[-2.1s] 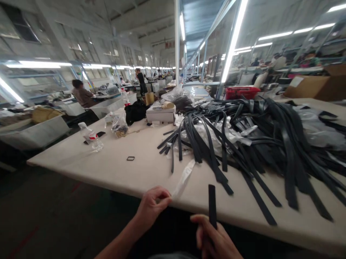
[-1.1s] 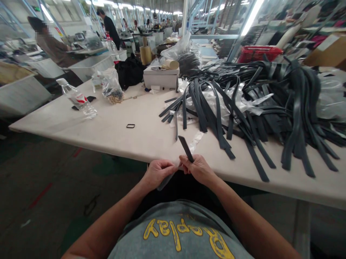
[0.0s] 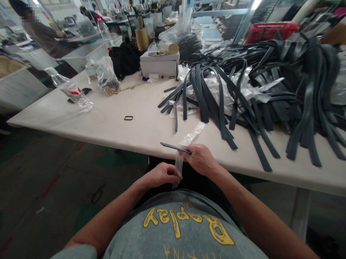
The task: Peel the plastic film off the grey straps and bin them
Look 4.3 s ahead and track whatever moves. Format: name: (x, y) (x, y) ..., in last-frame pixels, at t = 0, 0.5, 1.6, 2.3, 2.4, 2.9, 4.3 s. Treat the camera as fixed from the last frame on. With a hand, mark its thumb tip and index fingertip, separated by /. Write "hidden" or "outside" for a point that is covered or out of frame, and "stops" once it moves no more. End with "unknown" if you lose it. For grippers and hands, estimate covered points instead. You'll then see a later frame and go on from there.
dark grey strap: (178, 149) (179, 143) (171, 166) (163, 166) (159, 167) (149, 170) (140, 166)
clear plastic film sleeve: (183, 146) (179, 149) (174, 143) (35, 167) (70, 173) (134, 164) (124, 166)
left hand: (181, 181)/(180, 180) (179, 189)/(181, 194) (176, 180)/(178, 182) outside/(9, 180) (62, 174)/(65, 171) (134, 164)/(135, 163) (135, 164)/(138, 163)
right hand: (181, 154)/(183, 160) (177, 147)/(181, 159) (171, 171)/(175, 177) (166, 168)/(169, 187) (161, 171)/(169, 190) (152, 174)/(162, 187) (145, 163)/(141, 153)

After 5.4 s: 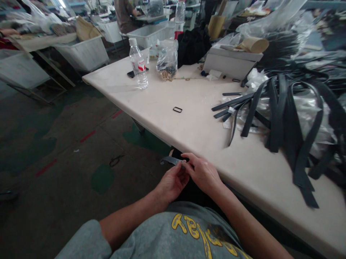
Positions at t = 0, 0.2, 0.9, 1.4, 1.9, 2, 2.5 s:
dark grey strap: (181, 163) (194, 173) (189, 176) (183, 177) (180, 199) (198, 217) outside
clear plastic film sleeve: (170, 160) (169, 158) (176, 164) (179, 172) (176, 195) (191, 210) outside
left hand: (179, 162)/(183, 162) (172, 159)/(175, 159) (177, 164)/(182, 165) (159, 155)/(167, 153) (159, 138)/(161, 135) (186, 151)/(188, 150) (313, 232)/(299, 217)
right hand: (188, 164)/(184, 157) (202, 182)/(194, 168) (197, 181)/(190, 183) (200, 195)/(196, 196) (249, 205)/(235, 208) (262, 196)/(246, 197) outside/(328, 204)

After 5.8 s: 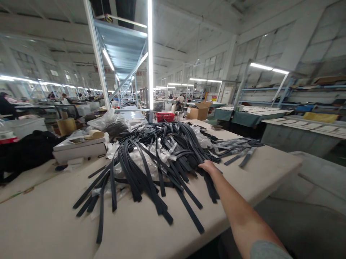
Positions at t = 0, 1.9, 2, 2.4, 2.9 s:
bunch of dark grey straps: (208, 176) (173, 250) (173, 258) outside outside
right hand: (198, 163)/(201, 164) outside outside outside outside

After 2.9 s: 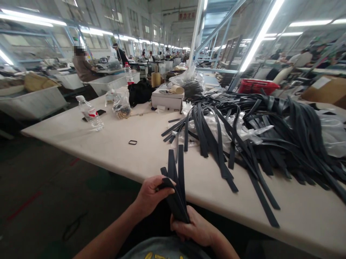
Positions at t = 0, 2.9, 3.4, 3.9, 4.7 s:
bunch of dark grey straps: (178, 205) hidden (259, 189) (259, 195) (257, 194)
left hand: (172, 188)/(174, 184) (166, 156)/(163, 144) (167, 131)/(165, 126) (134, 126)/(130, 129) (175, 143)/(175, 146)

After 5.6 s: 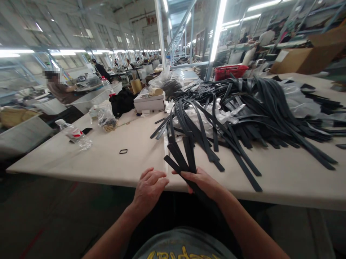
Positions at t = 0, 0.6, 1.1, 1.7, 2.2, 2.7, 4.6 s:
bunch of dark grey straps: (192, 178) (186, 173) (182, 168) (240, 238) (230, 220) (217, 212) (122, 232)
clear plastic film sleeve: (167, 155) (168, 174) (169, 177) (179, 165) (180, 166) (181, 166) hidden
left hand: (164, 182)/(169, 182) (156, 181)/(160, 174) (171, 190)/(172, 196) (190, 184)/(191, 189) (194, 185)/(195, 189) (198, 191)/(200, 193) unknown
right hand: (180, 171)/(175, 175) (171, 162)/(169, 165) (171, 164)/(169, 168) (220, 229)/(223, 247) (214, 217)/(216, 231) (205, 208)/(204, 214) (129, 240)/(135, 245)

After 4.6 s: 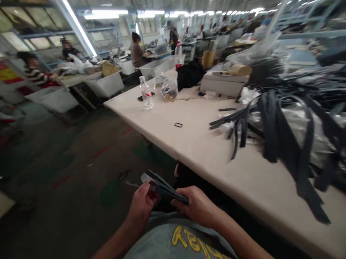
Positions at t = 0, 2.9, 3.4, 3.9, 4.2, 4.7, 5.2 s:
bunch of dark grey straps: (170, 193) (264, 218) outside outside hidden hidden hidden
clear plastic film sleeve: hidden (167, 200) outside outside outside hidden hidden
right hand: (175, 203)/(179, 211) (242, 222)/(231, 228) outside/(326, 204) outside unknown

